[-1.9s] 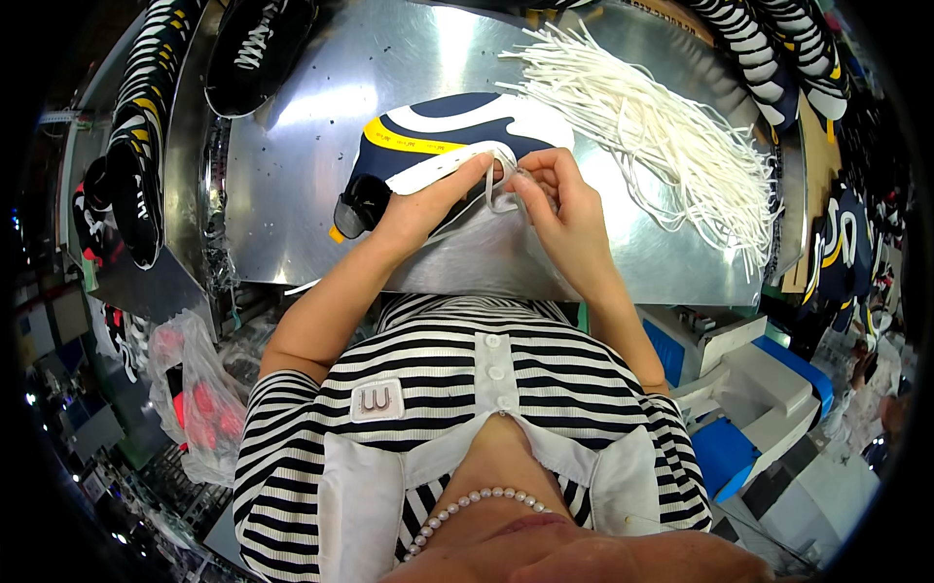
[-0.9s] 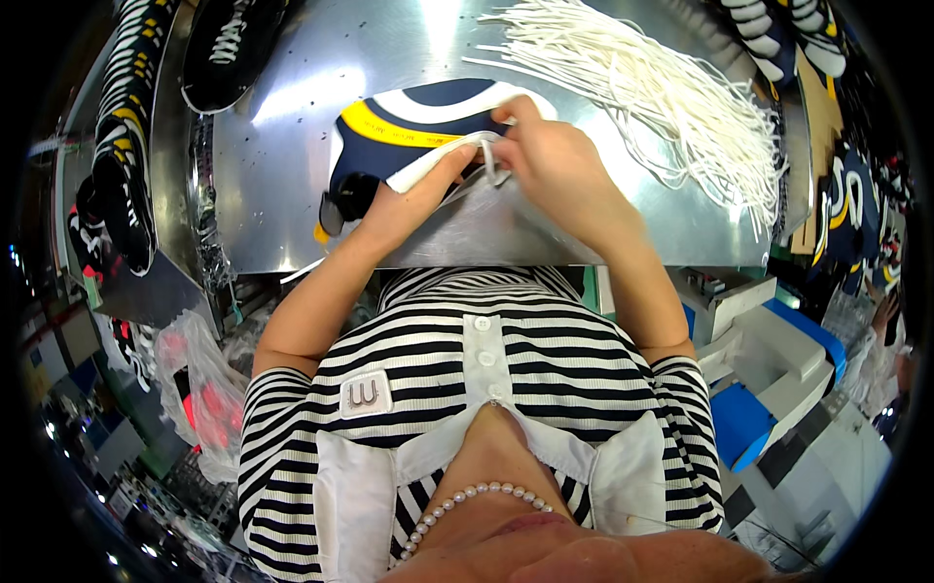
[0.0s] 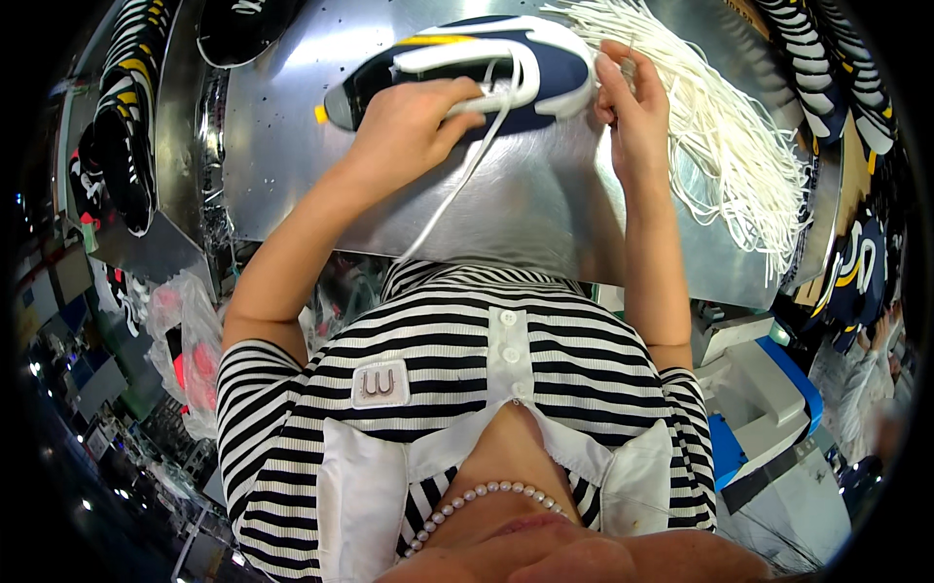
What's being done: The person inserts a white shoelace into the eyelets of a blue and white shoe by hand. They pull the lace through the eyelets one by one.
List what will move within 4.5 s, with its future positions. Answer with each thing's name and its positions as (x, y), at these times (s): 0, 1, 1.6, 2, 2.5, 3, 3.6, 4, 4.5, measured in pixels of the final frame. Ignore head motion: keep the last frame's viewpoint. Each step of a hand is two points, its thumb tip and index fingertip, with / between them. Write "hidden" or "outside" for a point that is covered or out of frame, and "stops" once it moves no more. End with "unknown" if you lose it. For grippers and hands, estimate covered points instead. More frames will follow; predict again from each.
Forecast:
navy and white shoe upper: (470, 73) (482, 124) (491, 122) (495, 120) (498, 121) (480, 119) (489, 115) (513, 124) (527, 106)
white shoelace: (496, 122) (551, 157) (543, 119) (542, 115) (556, 129) (519, 200) (517, 191) (523, 142) (573, 160)
small lacing hook tool: (603, 87) (593, 128) (569, 162) (560, 163) (563, 164) (623, 128) (622, 133) (644, 154) (643, 145)
left hand: (475, 122)/(473, 96) (496, 149)/(494, 127) (534, 132)/(509, 126) (520, 139)/(511, 127) (503, 153)/(524, 137) (495, 149)/(486, 147) (499, 119)/(496, 115) (396, 56)/(404, 47) (449, 176)/(461, 172)
right hand: (592, 65)/(597, 55) (555, 127)/(551, 121) (563, 155)/(566, 145) (548, 164)/(558, 160) (551, 182)/(573, 154) (563, 128)/(604, 106) (570, 138)/(599, 120) (596, 155)/(618, 128) (611, 148)/(635, 119)

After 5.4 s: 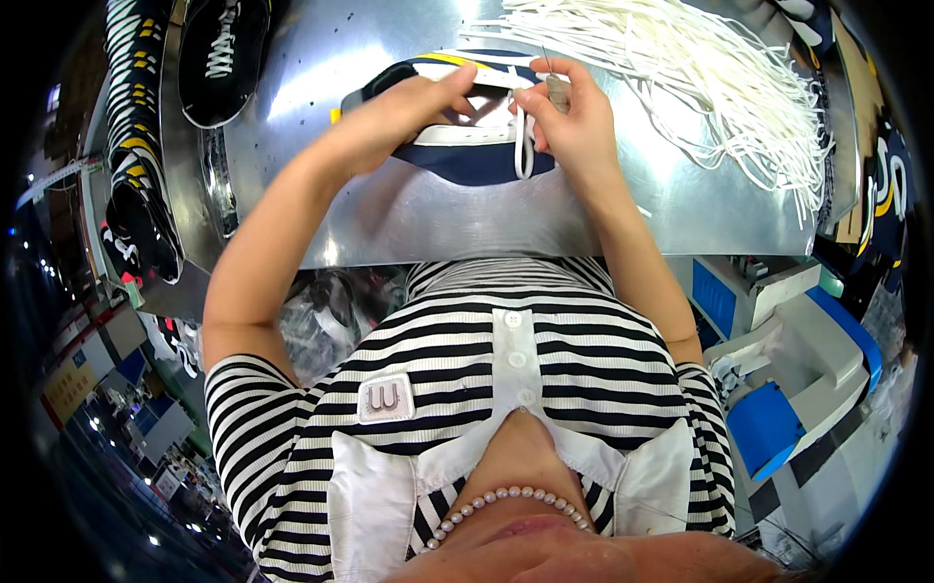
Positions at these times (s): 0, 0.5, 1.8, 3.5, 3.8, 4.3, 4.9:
navy and white shoe upper: (467, 117) (476, 111) (476, 111) (479, 126) (477, 125) (482, 139) (469, 149)
white shoelace: (521, 128) (520, 141) (523, 108) (532, 114) (531, 120) (528, 137) (519, 157)
small lacing hook tool: (556, 90) (550, 106) hidden (558, 162) (498, 124) hidden hidden
left hand: (476, 78)/(477, 97) (507, 97)/(494, 97) (446, 125)/(452, 119) (493, 152)/(480, 134) (489, 167)/(483, 162) (492, 188)/(483, 150) (484, 143)/(456, 97)
right hand: (520, 91)/(532, 70) (521, 108)/(541, 85) (528, 58)/(530, 52) (531, 174)/(549, 151) (496, 140)/(494, 126) (608, 19)/(602, 0) (511, 124)/(512, 111)

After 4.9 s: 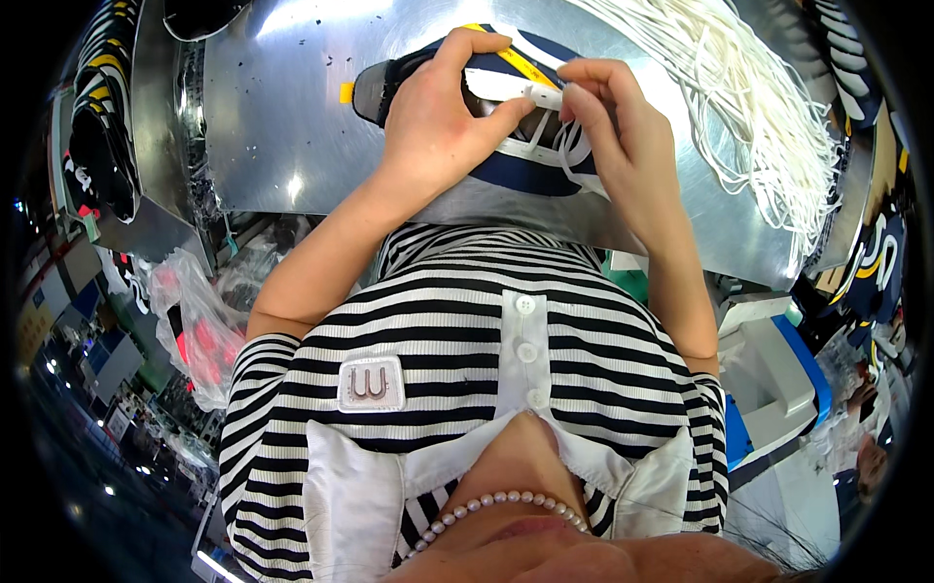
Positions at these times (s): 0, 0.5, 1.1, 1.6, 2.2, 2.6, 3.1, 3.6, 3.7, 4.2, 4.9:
navy and white shoe upper: (499, 109) (492, 106) (510, 102) (520, 99) (520, 89) (510, 90) (507, 88) (515, 77) (513, 74) (497, 29) (544, 4)
white shoelace: (562, 134) (549, 124) (562, 107) (553, 100) (540, 92) (538, 100) (540, 97) (564, 80) (565, 82) (546, 72) (591, 40)
small lacing hook tool: hidden (567, 103) (612, 135) (603, 119) (568, 100) (575, 111) (579, 85) (620, 144) (623, 135) (600, 158) (558, 200)
left hand: (518, 107)/(498, 48) (515, 100)/(497, 43) (514, 89)/(506, 29) (515, 102)/(521, 42) (530, 113)/(537, 41) (508, 50)/(509, 19) (505, 57)/(498, 18) (531, 113)/(534, 83) (530, 106)/(532, 78) (527, 69)/(517, 46) (551, 60)/(563, 26)
right hand: (563, 97)/(565, 82) (555, 113)/(574, 93) (585, 123)/(600, 98) (578, 113)/(584, 100) (564, 104)/(563, 87) (554, 114)/(552, 98) (549, 79)/(546, 74) (593, 135)/(607, 132) (598, 131)/(611, 126) (546, 214)/(539, 201) (527, 205)/(521, 191)

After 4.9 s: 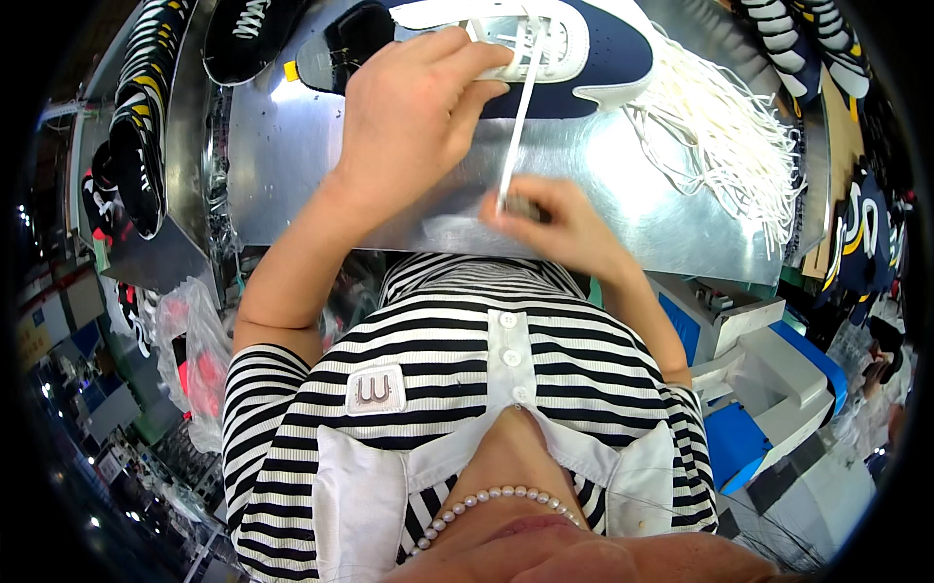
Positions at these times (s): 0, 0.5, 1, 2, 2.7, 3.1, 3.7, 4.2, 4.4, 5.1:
navy and white shoe upper: (489, 51) (478, 106) (480, 109) (487, 120) (466, 121) (477, 129) stops
white shoelace: (531, 76) (522, 114) (522, 112) (530, 121) (505, 155) (508, 149) (511, 139) (507, 134) (501, 132) (514, 137)
small lacing hook tool: (522, 207) (560, 106) (561, 142) hidden (516, 113) (525, 107) (539, 98) (548, 91) (561, 156) (561, 126)
left hand: (499, 91)/(503, 65) (495, 137)/(496, 117) (505, 136)/(491, 118) (508, 149)/(503, 132) (485, 152)/(484, 145) (494, 166)/(496, 150) (501, 127)/(467, 85) (493, 109)/(469, 84) (495, 116)/(469, 84) (499, 128)/(470, 79)
right hand: (497, 212)/(493, 204) (534, 100)/(536, 91) (546, 145)/(559, 128) (519, 148)/(539, 139) (505, 128)/(498, 114) unknown

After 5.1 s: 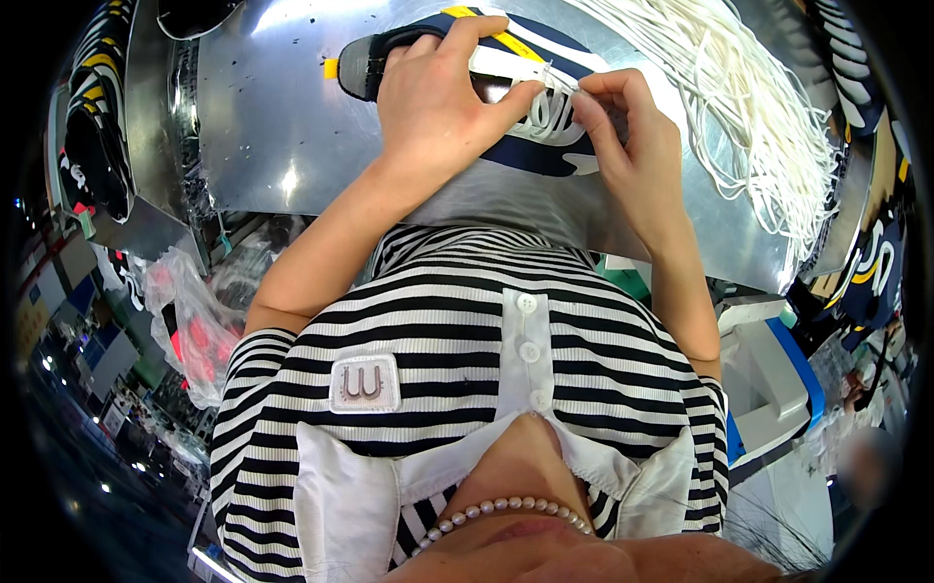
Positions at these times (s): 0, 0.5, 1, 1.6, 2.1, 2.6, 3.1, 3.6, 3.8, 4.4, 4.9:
navy and white shoe upper: (493, 90) (492, 92) (497, 91) (502, 88) (511, 72) (498, 78) (499, 74) (501, 69) (510, 95) (520, 96) (510, 99)
white shoelace: (549, 108) (529, 111) (546, 112) (527, 97) (554, 80) (539, 83) (544, 71) (545, 74) (561, 106) (553, 109) (538, 106)
small lacing hook tool: (610, 105) (605, 94) (600, 83) (560, 113) (565, 149) (571, 130) (566, 130) (611, 134) (628, 137) (607, 61) (599, 80)
left hand: (530, 92)/(498, 26) (512, 86)/(511, 36) (533, 90)/(508, 16) (531, 96)/(537, 38) (516, 50)/(521, 15) (485, 118)/(481, 88) (516, 112)/(503, 82) (520, 139)/(524, 109) (517, 147)/(531, 117) (497, 117)/(514, 123) (474, 110)/(496, 94)
right hand: (577, 99)/(589, 90) (545, 95)/(559, 78) (573, 81)/(583, 63) (553, 109)/(541, 91) (537, 146)/(533, 122) (528, 118)/(529, 117) (544, 134)/(558, 120) (533, 122)/(549, 125) (605, 134)/(604, 123) (588, 59)/(587, 49) (559, 76)/(563, 67)

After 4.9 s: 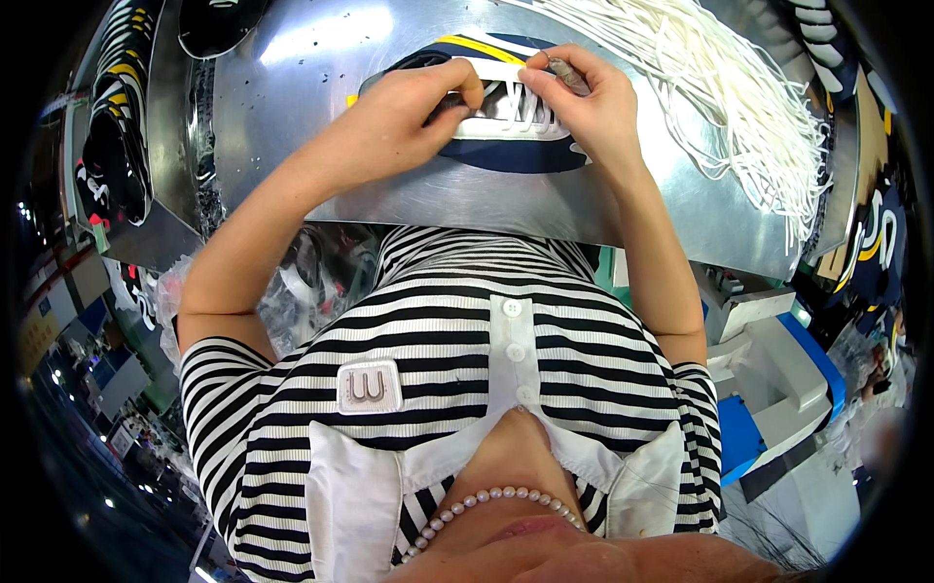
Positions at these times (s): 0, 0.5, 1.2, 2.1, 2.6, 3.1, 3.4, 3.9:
navy and white shoe upper: (489, 102) (495, 97) (502, 92) (192, 62) (241, 8) stops
white shoelace: (511, 102) (519, 96) (520, 88) (300, 6) outside stops
small lacing hook tool: (566, 74) (571, 79) (563, 114) outside outside outside hidden hidden
navy and white shoe upper: hidden hidden hidden outside outside outside outside (405, 63)
left hand: (454, 111)/(472, 94) (469, 88)/(501, 49) (479, 83)/(507, 49) outside/(222, 3) outside outside outside (308, 84)/(339, 39)
right hand: (528, 74)/(533, 67) (542, 83)/(546, 74) (539, 121)/(539, 110) outside outside outside unknown

